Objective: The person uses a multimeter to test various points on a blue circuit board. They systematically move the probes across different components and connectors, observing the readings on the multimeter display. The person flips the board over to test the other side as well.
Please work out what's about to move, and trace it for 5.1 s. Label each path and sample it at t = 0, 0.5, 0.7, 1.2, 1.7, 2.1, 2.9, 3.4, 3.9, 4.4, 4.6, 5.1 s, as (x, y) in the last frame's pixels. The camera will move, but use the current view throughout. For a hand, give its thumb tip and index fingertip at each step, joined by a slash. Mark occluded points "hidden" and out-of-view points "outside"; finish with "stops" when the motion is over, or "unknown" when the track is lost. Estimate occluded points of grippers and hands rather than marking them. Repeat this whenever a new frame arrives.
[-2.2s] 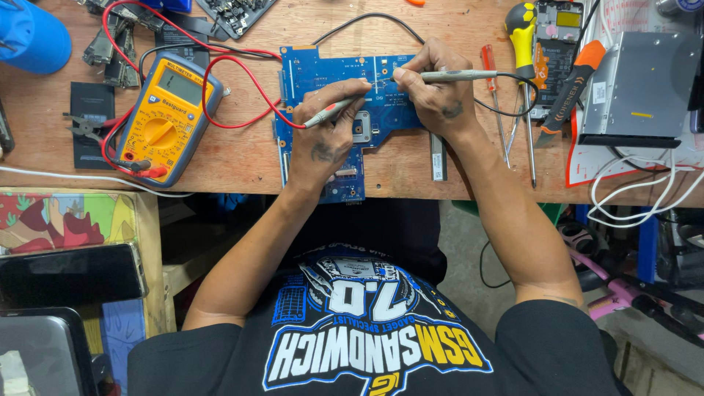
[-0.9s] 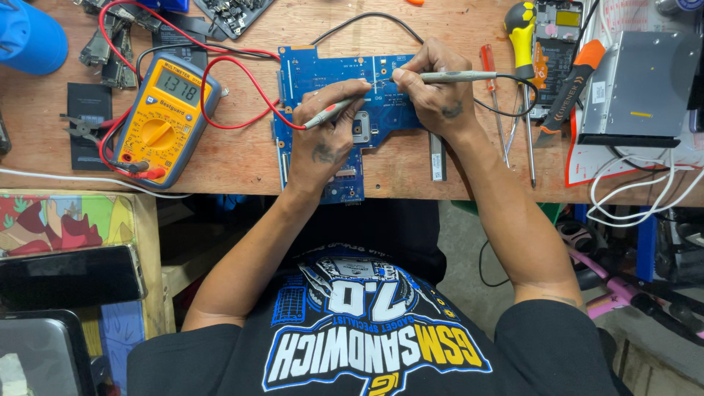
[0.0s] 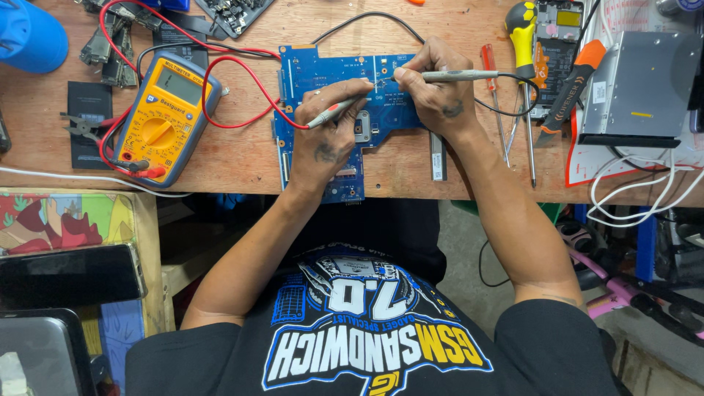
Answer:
grey multimeter probe with red tip and lead: (334, 110) (334, 110) (334, 110) (334, 110) (335, 110) (307, 95) (252, 149) (263, 157) (250, 154) (276, 166) (290, 165) (292, 168)
grey multimeter probe with black tip and lead: (450, 76) (450, 76) (450, 75) (451, 74) (451, 76) (464, 62) (385, 96) (399, 156) (409, 154) (411, 161) (414, 159) (409, 157)
left hand: (367, 98)/(371, 88) (366, 98)/(371, 87) (368, 100)/(372, 88) (368, 98)/(372, 87) (368, 99)/(372, 88) (343, 86)/(341, 68) (287, 142)/(291, 139) (296, 147)/(294, 142) (285, 141)/(285, 137) (311, 151)/(305, 139) (325, 152)/(317, 141) (325, 152)/(319, 144)
right hand: (398, 68)/(411, 75) (399, 67)/(411, 75) (400, 66)/(411, 74) (399, 67)/(412, 75) (401, 69)/(412, 76) (407, 54)/(422, 49) (341, 103)/(339, 92) (355, 148)/(358, 141) (373, 142)/(379, 135) (373, 142)/(385, 145) stops

